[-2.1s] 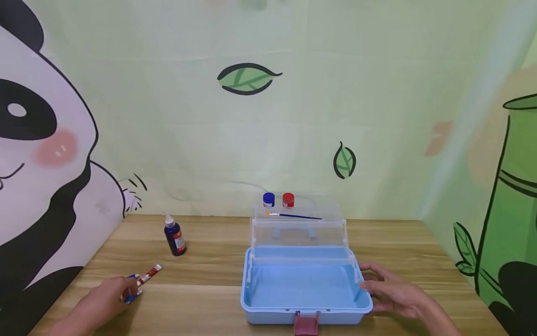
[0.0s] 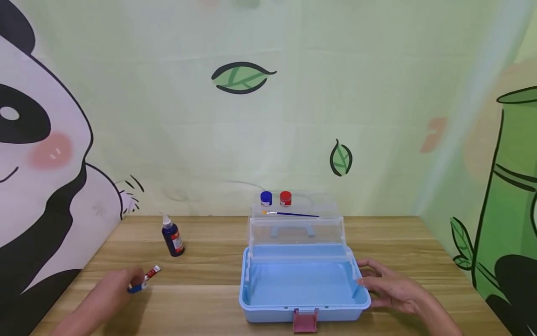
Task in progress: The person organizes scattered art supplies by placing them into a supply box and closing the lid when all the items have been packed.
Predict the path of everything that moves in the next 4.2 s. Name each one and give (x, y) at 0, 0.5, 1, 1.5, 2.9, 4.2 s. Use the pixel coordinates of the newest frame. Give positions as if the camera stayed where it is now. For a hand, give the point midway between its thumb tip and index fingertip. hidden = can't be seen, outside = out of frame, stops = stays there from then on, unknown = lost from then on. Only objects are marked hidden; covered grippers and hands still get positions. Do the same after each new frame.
light blue paint tube: (136, 288) (150, 276) (164, 272) (167, 270) (179, 264) (208, 249)
left hand: (146, 279) (158, 269) (171, 264) (174, 263) (186, 259) (212, 245)

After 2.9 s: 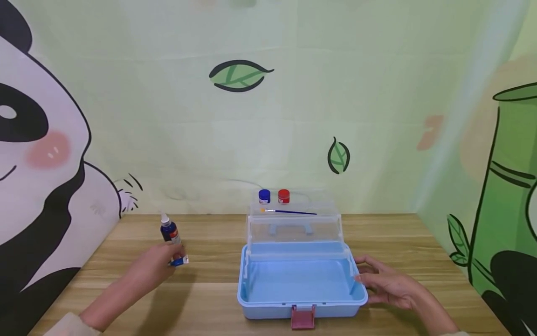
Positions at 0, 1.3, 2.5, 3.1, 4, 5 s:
light blue paint tube: (178, 262) (206, 247) (227, 241) (239, 234) (262, 226) (281, 236)
left hand: (185, 257) (210, 243) (230, 238) (241, 230) (262, 223) (277, 233)

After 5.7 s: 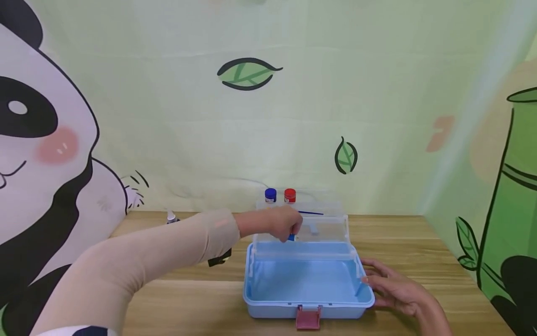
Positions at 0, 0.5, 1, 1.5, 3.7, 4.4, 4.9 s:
purple paint tube: hidden hidden hidden hidden (136, 271) (137, 266) (146, 258)
left hand: (286, 232) (287, 228) (248, 232) (218, 252) (144, 265) (145, 258) (156, 252)

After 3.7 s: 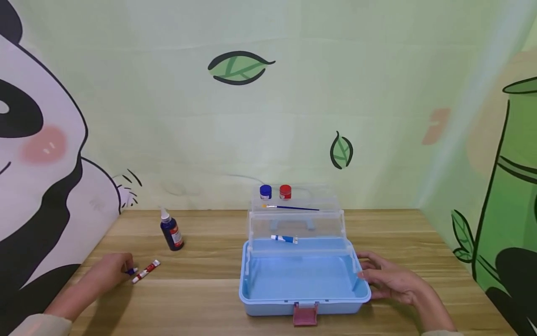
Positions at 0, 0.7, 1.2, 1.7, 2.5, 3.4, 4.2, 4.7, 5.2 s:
purple paint tube: (130, 272) (131, 266) (140, 258) (155, 256) (179, 251) (225, 228) (251, 217) (259, 214) (267, 212)
left hand: (138, 265) (140, 258) (151, 252) unknown

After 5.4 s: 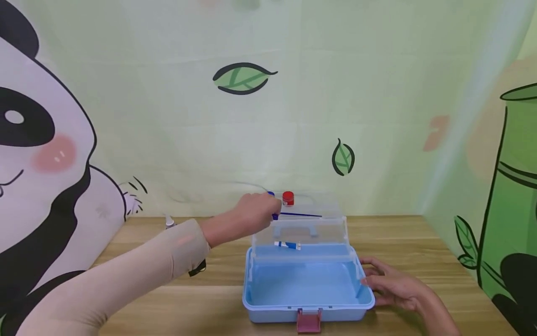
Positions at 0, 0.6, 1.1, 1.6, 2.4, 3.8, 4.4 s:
purple paint tube: (275, 217) (291, 223) (294, 223) (303, 227) (316, 231) (312, 245) (312, 245)
left hand: (272, 214) (287, 219) (291, 219) (297, 225) (311, 229) (257, 235) (214, 249)

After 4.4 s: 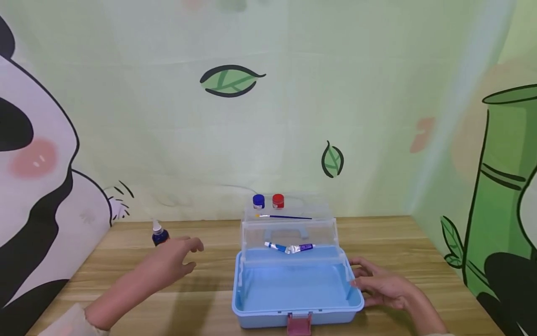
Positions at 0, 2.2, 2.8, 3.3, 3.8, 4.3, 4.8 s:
red paint tube: hidden (145, 279) (146, 280) (163, 276) (177, 270) (185, 264) (189, 260)
left hand: (203, 254) (151, 273) (152, 274) (170, 271) (180, 266) (184, 262) (192, 259)

